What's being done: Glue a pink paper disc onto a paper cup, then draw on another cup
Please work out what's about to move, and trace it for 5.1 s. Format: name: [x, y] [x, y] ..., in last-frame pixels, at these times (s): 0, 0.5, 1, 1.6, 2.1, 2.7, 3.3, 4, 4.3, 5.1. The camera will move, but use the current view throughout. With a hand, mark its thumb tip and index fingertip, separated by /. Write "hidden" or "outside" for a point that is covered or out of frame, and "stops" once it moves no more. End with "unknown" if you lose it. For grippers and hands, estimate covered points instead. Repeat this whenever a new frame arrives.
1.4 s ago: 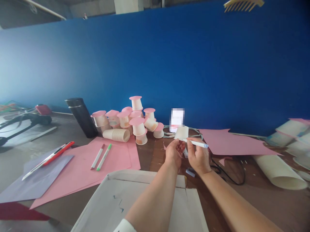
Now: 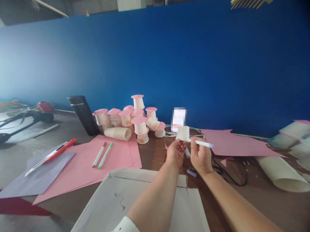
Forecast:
white paper cup: [183, 133] [184, 134] [184, 133] [193, 135] [194, 134] [183, 133] stops
white marker with light blue end: [201, 143] [201, 143] [202, 142] [206, 143] [208, 142] [209, 140] [201, 141] stops
left hand: [179, 139]/[181, 139] [179, 139]/[181, 139] [179, 139]/[180, 139] [186, 140]/[188, 142] [199, 145]/[199, 144] [181, 138]/[182, 139] [183, 138]/[183, 139] [183, 138]/[184, 140] [183, 138]/[184, 140] [181, 140]/[182, 140]
right hand: [192, 142]/[191, 139] [193, 141]/[191, 139] [194, 140]/[193, 137] [198, 135]/[194, 134] [201, 133]/[193, 133] [202, 136]/[201, 131] [193, 140]/[191, 136] stops

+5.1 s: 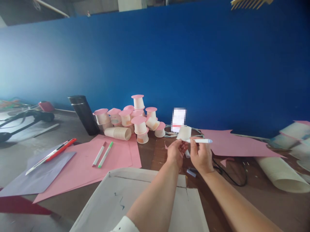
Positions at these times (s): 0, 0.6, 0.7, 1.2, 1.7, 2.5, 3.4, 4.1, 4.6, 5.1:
white paper cup: [185, 133] [182, 134] [182, 133] [184, 134] [184, 134] [184, 133] [199, 136] [201, 138] [184, 132] [182, 133]
white marker with light blue end: [201, 140] [204, 141] [202, 140] [201, 140] [203, 140] [199, 142] hidden hidden [212, 139] [201, 142]
left hand: [181, 140]/[182, 140] [178, 139]/[180, 139] [178, 139]/[180, 139] [179, 140]/[181, 140] [179, 140]/[181, 140] [180, 139]/[181, 140] [203, 149]/[205, 149] [189, 142]/[191, 144] [182, 138]/[184, 138] [183, 138]/[184, 139]
right hand: [192, 141]/[191, 138] [194, 140]/[193, 137] [193, 141]/[191, 138] [192, 141]/[191, 139] [193, 141]/[192, 138] [191, 141]/[190, 139] [208, 132]/[197, 134] [210, 133]/[199, 130] [206, 133]/[202, 132] [193, 140]/[192, 137]

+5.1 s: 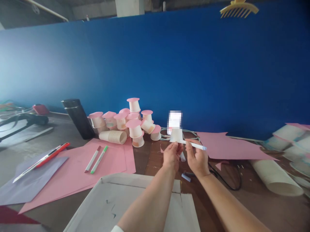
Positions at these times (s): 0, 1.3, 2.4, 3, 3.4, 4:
left hand: [178, 142]/[179, 143] [176, 143]/[177, 143] [179, 142]/[180, 144] [182, 143]/[182, 145] stops

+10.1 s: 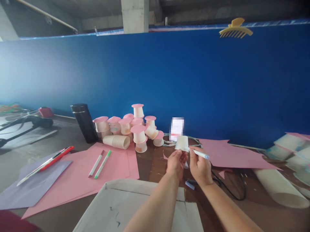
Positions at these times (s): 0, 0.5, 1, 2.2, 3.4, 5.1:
white paper cup: [182, 143] [182, 143] [182, 144] [184, 143] [182, 143] [197, 149]
white marker with light blue end: [199, 153] [199, 153] [200, 153] [204, 153] [202, 152] [171, 139]
left hand: [182, 149]/[182, 150] [181, 149]/[182, 150] [179, 150]/[180, 149] [183, 148]/[183, 151] [178, 149]/[179, 149] [183, 157]/[189, 162]
right hand: [191, 151]/[190, 148] [191, 151]/[190, 148] [192, 151]/[191, 148] [197, 149]/[196, 144] [194, 151]/[191, 147] [180, 155]/[181, 147]

